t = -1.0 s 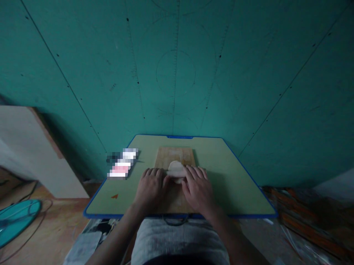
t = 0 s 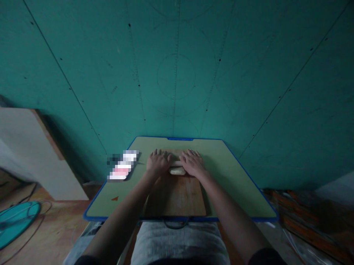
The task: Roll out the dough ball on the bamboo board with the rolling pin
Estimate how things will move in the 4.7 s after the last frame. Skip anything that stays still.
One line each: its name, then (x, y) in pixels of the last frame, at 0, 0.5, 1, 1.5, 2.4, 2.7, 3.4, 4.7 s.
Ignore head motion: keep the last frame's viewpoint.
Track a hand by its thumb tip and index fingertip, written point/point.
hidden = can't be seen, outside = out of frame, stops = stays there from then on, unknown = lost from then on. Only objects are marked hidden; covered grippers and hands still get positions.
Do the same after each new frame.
wooden rolling pin: (176, 163) (177, 174) (178, 187) (178, 175) (176, 162) (176, 163) (179, 178) (177, 172)
left hand: (171, 157)/(169, 157) (169, 175)/(166, 168) (169, 198)/(167, 183) (172, 172)/(168, 164) (167, 154)/(164, 154) (167, 155)/(166, 155) (169, 184)/(167, 173) (173, 171)/(167, 160)
right hand: (180, 157)/(182, 152) (188, 180)/(185, 168) (193, 201)/(186, 183) (187, 176)/(185, 164) (183, 153)/(184, 155) (183, 154)/(184, 154) (191, 188)/(188, 172) (185, 170)/(186, 161)

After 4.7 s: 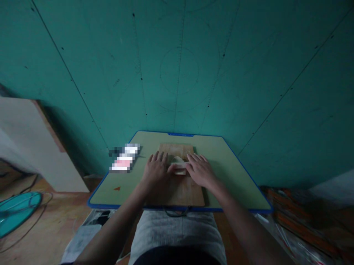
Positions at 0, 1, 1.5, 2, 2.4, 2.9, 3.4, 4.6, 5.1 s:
wooden rolling pin: (178, 166) (177, 170) (179, 168) (178, 174) (186, 178) (174, 173) (169, 170) (177, 172) (173, 168)
left hand: (174, 165)/(168, 155) (167, 154)/(166, 161) (185, 148)/(184, 153) (191, 158)/(190, 158) (205, 163)/(198, 162) (184, 156)/(188, 154) (174, 152)/(177, 146) unknown
right hand: (186, 164)/(186, 156) (188, 181)/(183, 171) (175, 200)/(162, 190) (161, 203)/(157, 199) (174, 211)/(173, 194) (149, 205)/(152, 198) (138, 200)/(142, 195) (164, 197)/(163, 186) (162, 195)/(156, 183)

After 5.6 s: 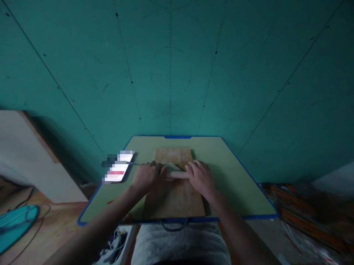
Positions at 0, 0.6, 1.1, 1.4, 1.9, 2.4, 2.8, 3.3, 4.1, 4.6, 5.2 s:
wooden rolling pin: (176, 174) (174, 166) (174, 164) (170, 169) (169, 179) (169, 174) (169, 166) (169, 163) (167, 179) (167, 167) (167, 164)
left hand: (165, 167)/(161, 170) (164, 156)/(161, 157) (162, 156)/(161, 157) (158, 165)/(157, 168) (158, 178)/(154, 183) (158, 165)/(156, 168) (159, 155)/(156, 158) (158, 158)/(156, 159) (153, 181)/(151, 184) (157, 161)/(156, 164) (158, 156)/(159, 156)
right hand: (187, 168)/(186, 168) (186, 156)/(187, 157) (186, 154)/(186, 154) (181, 164)/(182, 162) (181, 183)/(180, 170) (178, 170)/(179, 160) (177, 154)/(180, 156) (179, 155)/(180, 155) (178, 182)/(177, 167) (173, 159)/(176, 153) (174, 156)/(175, 154)

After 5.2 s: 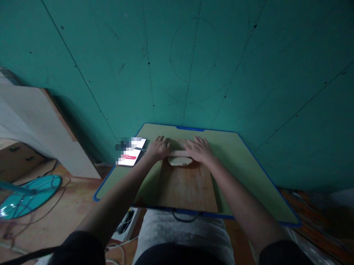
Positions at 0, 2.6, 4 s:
wooden rolling pin: (178, 154) (179, 156) (168, 155)
left hand: (169, 145)/(170, 145) (172, 152)/(169, 145) (164, 156)/(161, 148)
right hand: (185, 147)/(186, 145) (185, 152)/(187, 145) (168, 141)/(170, 136)

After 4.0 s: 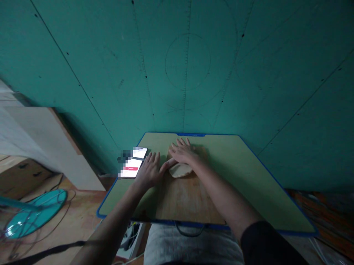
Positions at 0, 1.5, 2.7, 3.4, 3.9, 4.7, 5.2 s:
wooden rolling pin: (170, 163) (185, 171) (192, 174) (196, 165) (196, 167) (194, 181) (196, 165)
pale round piece of dough: (180, 169) (182, 171) (192, 173) stops
left hand: (166, 165)/(163, 157) (169, 160)/(169, 168) (181, 167)/(182, 168) (186, 154)/(183, 155) (185, 156)/(183, 150) (184, 189)/(182, 172) (189, 157)/(184, 152)
right hand: (170, 149)/(171, 144) (203, 178)/(203, 173) (207, 167)/(208, 172) (210, 152)/(210, 152) (210, 155)/(209, 155) (209, 176)/(206, 168) (209, 152)/(207, 150)

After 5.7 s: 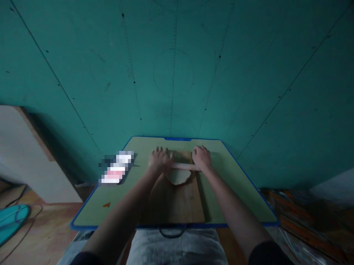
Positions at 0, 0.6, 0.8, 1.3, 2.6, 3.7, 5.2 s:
wooden rolling pin: (181, 166) (182, 181) (181, 182) (173, 173) (183, 183) (169, 176) (172, 183)
left hand: (172, 155)/(170, 155) (174, 197)/(170, 179) (174, 202)/(169, 182) (169, 184)/(162, 169) (185, 218)/(180, 193) (170, 211)/(174, 184) (172, 220)/(181, 202)
right hand: (195, 150)/(193, 151) (196, 172)/(193, 168) (193, 171)/(193, 164) (179, 153)/(180, 153) (190, 169)/(186, 163) (160, 162)/(157, 157) (158, 167)/(157, 158)

